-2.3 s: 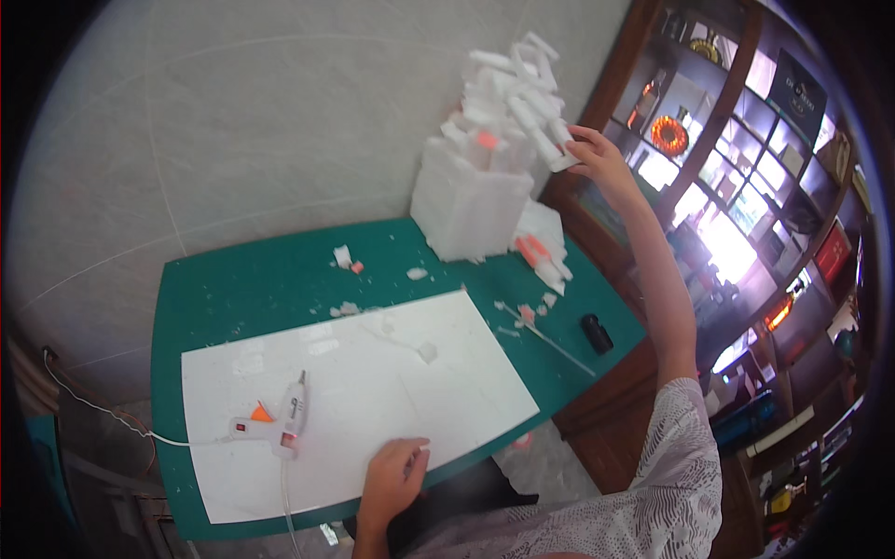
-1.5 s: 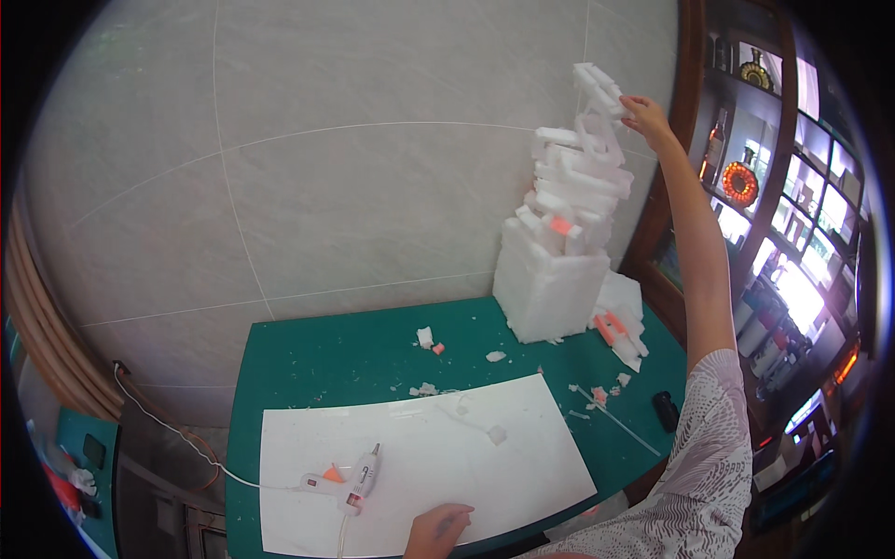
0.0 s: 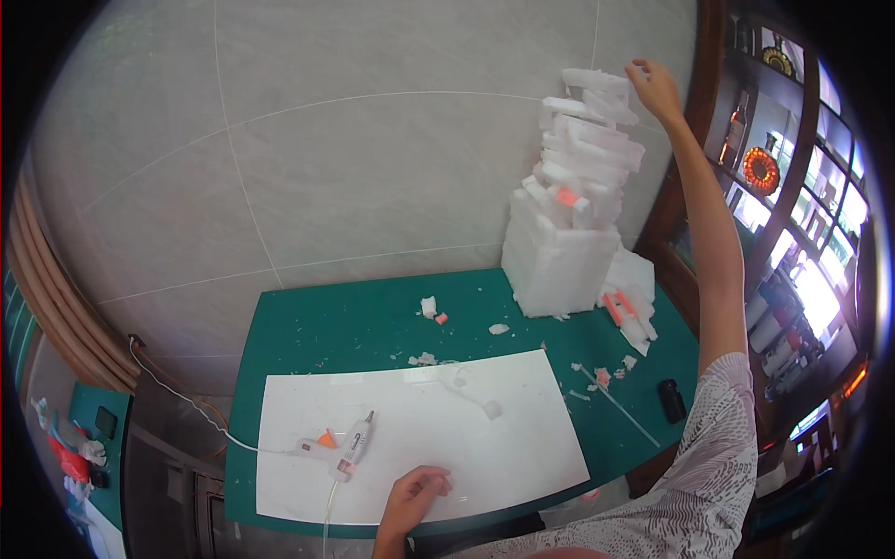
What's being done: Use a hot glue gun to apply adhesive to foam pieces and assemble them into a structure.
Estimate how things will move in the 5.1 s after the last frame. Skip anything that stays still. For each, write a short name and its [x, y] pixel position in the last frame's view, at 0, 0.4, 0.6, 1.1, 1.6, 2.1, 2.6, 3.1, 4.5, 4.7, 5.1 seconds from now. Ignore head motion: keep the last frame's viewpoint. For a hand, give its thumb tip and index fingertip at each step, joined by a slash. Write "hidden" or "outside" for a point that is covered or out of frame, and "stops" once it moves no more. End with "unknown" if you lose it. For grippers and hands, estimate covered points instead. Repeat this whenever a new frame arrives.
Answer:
white hot glue gun: [345, 450] [345, 450] [345, 450] [345, 450] [345, 450] [345, 450] [344, 456] [337, 458] [329, 443] [300, 433] [312, 433]
left hand: [439, 481]/[447, 475] [442, 481]/[450, 475] [439, 485]/[447, 480] [431, 488]/[436, 479] [328, 474]/[305, 444] [301, 476]/[289, 457] [317, 458]/[326, 435] [307, 470]/[303, 449] [291, 458]/[295, 436] [273, 452]/[271, 430] [295, 469]/[294, 443]
right hand: [625, 69]/[635, 66] [665, 261]/[668, 244] [603, 424]/[607, 412] [581, 423]/[582, 412] [575, 428]/[576, 419] [585, 423]/[584, 416] [590, 420]/[589, 413] [588, 419]/[587, 411] [577, 432]/[577, 424] stops

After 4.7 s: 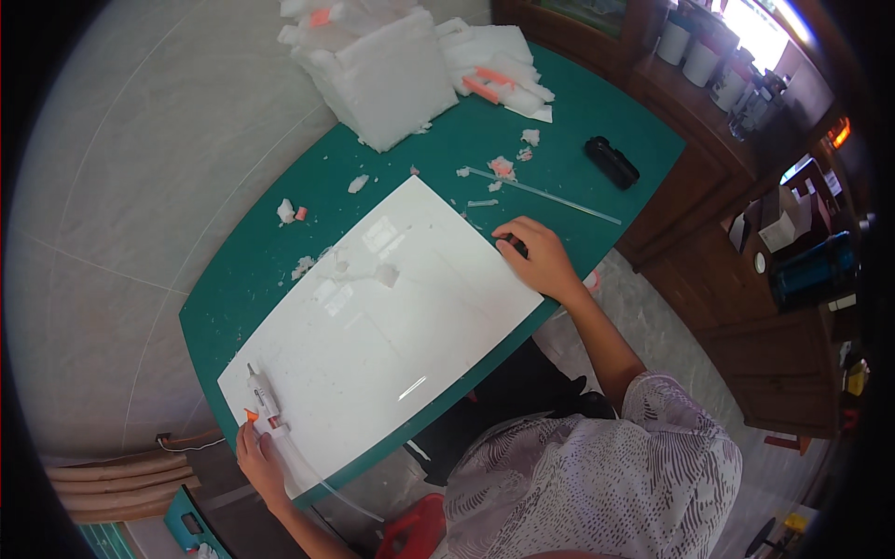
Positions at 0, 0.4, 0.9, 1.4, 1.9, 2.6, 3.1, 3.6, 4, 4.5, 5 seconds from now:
oval white foam scrap: [358, 183] [358, 183] [358, 183] [358, 183] [358, 183] [358, 183] [358, 183] [358, 183] [362, 201] [413, 214] [504, 243]
left hand: [264, 438]/[248, 422] [278, 444]/[258, 424] [317, 441]/[302, 424] [384, 401]/[362, 382] [395, 413]/[367, 393] [408, 422]/[381, 403] [400, 406]/[373, 392] [387, 388]/[357, 369] [340, 275]/[323, 264] [322, 229]/[315, 223] [324, 237]/[322, 232]
right hand: [504, 246]/[500, 236] [502, 245]/[498, 237] [506, 247]/[503, 239] [510, 249]/[505, 241] [522, 254]/[518, 248] [514, 279]/[516, 267] [520, 273]/[509, 260] [492, 246]/[491, 239] [376, 209]/[365, 196] [424, 221]/[416, 219] [505, 248]/[499, 248]

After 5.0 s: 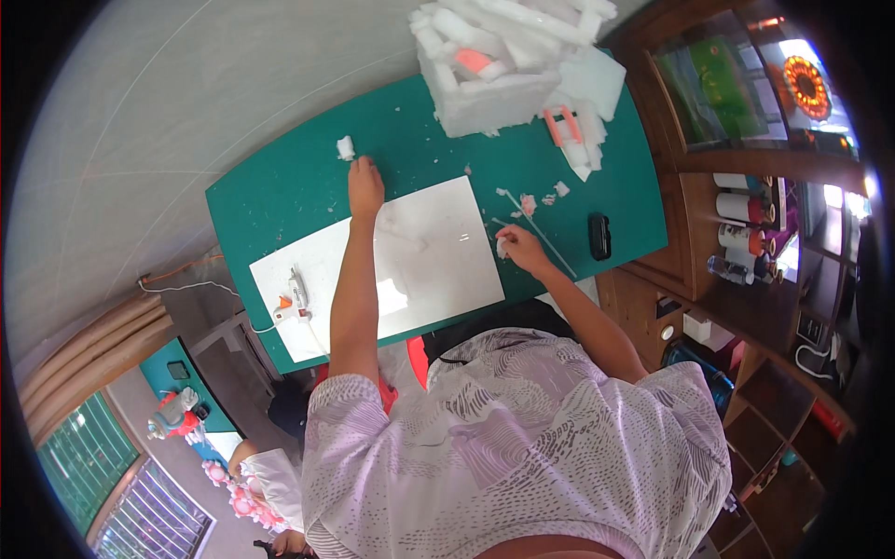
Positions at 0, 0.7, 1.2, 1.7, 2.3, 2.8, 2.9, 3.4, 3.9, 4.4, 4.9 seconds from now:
pink and white foam scrap: [527, 204] [525, 198] hidden hidden hidden hidden hidden [464, 255] [448, 249] [430, 273] [437, 261]
left hand: [371, 171]/[370, 165] [434, 226]/[430, 222] [390, 201]/[378, 198] [379, 207]/[374, 200] [398, 194]/[395, 183] [436, 222]/[451, 216] [437, 223]/[453, 218] [439, 225]/[454, 218] [421, 226]/[435, 233] [409, 251]/[422, 259] [445, 226]/[463, 229]
right hand: [499, 244]/[495, 240] [516, 202]/[519, 186] [508, 220]/[502, 206] [502, 201]/[493, 187] [488, 198]/[484, 192] [452, 247]/[437, 222] [453, 248]/[436, 219] [466, 262]/[442, 231] [471, 246]/[458, 221] [538, 199]/[534, 188] [467, 244]/[467, 239]

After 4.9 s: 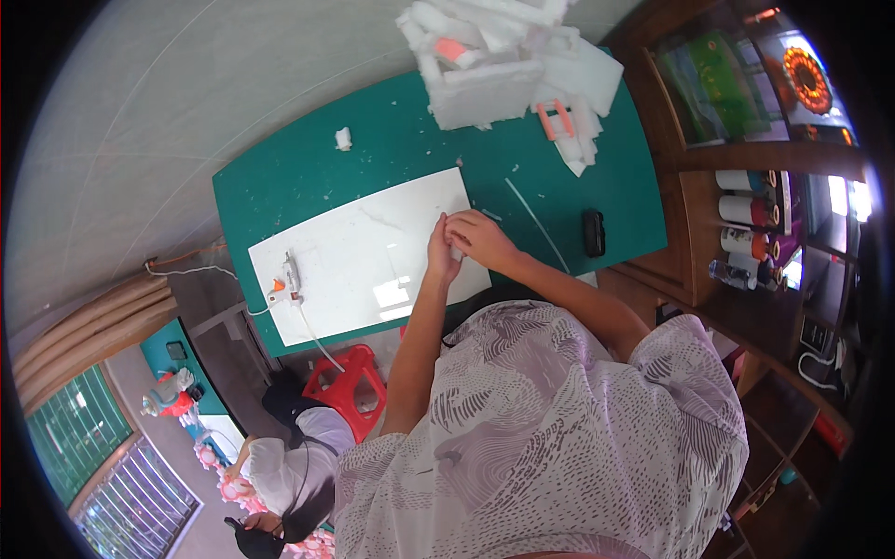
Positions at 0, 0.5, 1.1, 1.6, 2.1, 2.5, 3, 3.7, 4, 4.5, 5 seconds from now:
pink and white foam scrap: [426, 250] [433, 237] [416, 260] [416, 256] [414, 258] [427, 269] [406, 263] [372, 249] [358, 243] [352, 250] [352, 250]
left hand: [437, 216]/[455, 220] [424, 223]/[431, 225] [411, 248]/[418, 248] [412, 243]/[418, 244] [410, 245]/[416, 246] [419, 248]/[431, 250] [398, 253]/[402, 250] [377, 238]/[362, 228] [374, 243]/[351, 231] [343, 265]/[344, 251] [306, 286]/[292, 277]
right hand: [456, 234]/[456, 229] [456, 197]/[447, 186] [464, 167]/[463, 163] [489, 130]/[491, 128] [494, 139]/[495, 137] [428, 258]/[429, 252] [456, 252]/[452, 240] [487, 219]/[489, 215] [457, 216]/[459, 213] [377, 247]/[377, 243] [391, 255]/[388, 248]

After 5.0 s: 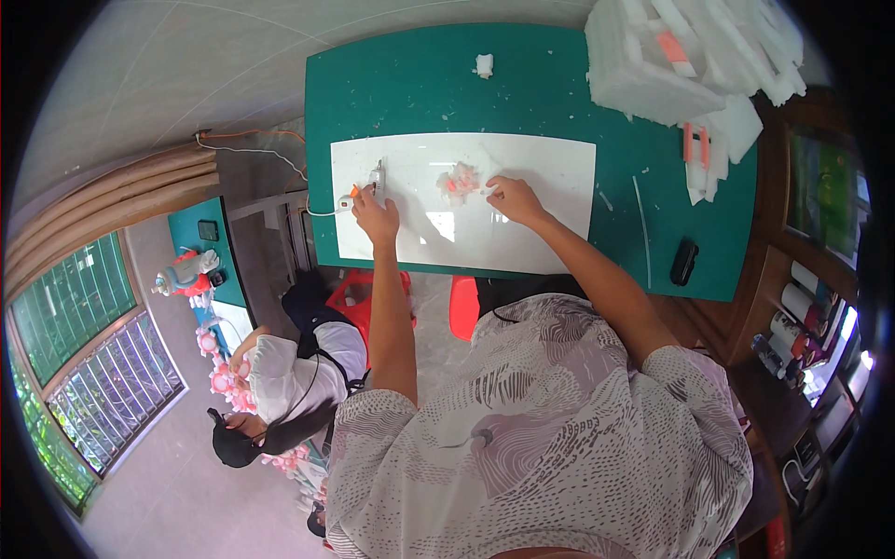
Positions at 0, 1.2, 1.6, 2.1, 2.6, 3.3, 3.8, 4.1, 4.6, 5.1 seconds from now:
white hot glue gun: [375, 186] [382, 192] [380, 173] [373, 170] [374, 170] [379, 172] [368, 174] [405, 183] [436, 199] [449, 201]
left hand: [387, 199]/[375, 186] [366, 210]/[359, 191] [385, 209]/[384, 200] [375, 196]/[373, 193] [373, 201]/[369, 204] [377, 202]/[358, 206] [368, 200]/[358, 206] [389, 212]/[378, 201] [412, 221]/[406, 202] [421, 215]/[422, 202]
right hand: [491, 200]/[489, 191] [523, 203]/[523, 195] [525, 202]/[523, 195] [527, 202]/[524, 195] stops

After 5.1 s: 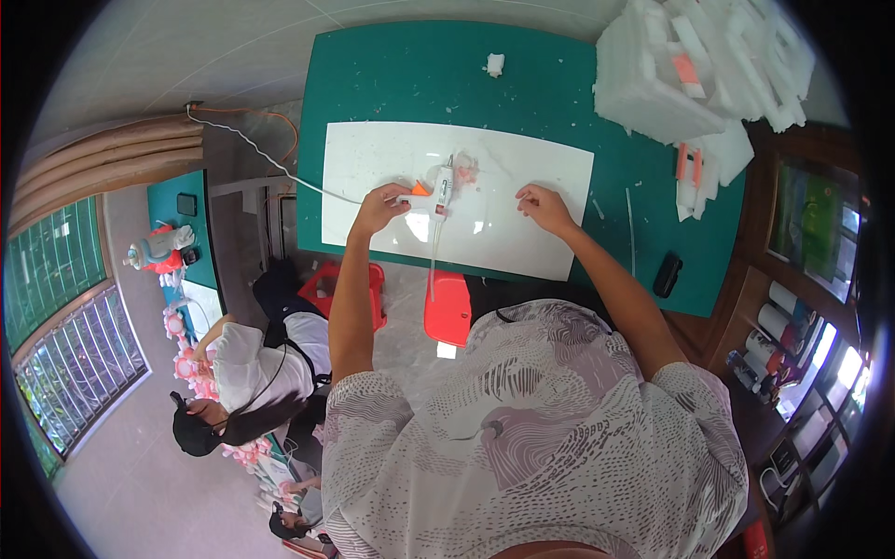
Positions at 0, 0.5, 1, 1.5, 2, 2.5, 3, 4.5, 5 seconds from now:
left hand: [408, 208]/[410, 195] [414, 212]/[416, 185] [416, 212]/[414, 187] [413, 209]/[413, 186] [403, 214]/[401, 194] [406, 221]/[409, 201] [400, 207]/[414, 193] [414, 196]/[402, 184] [421, 190]/[390, 191]

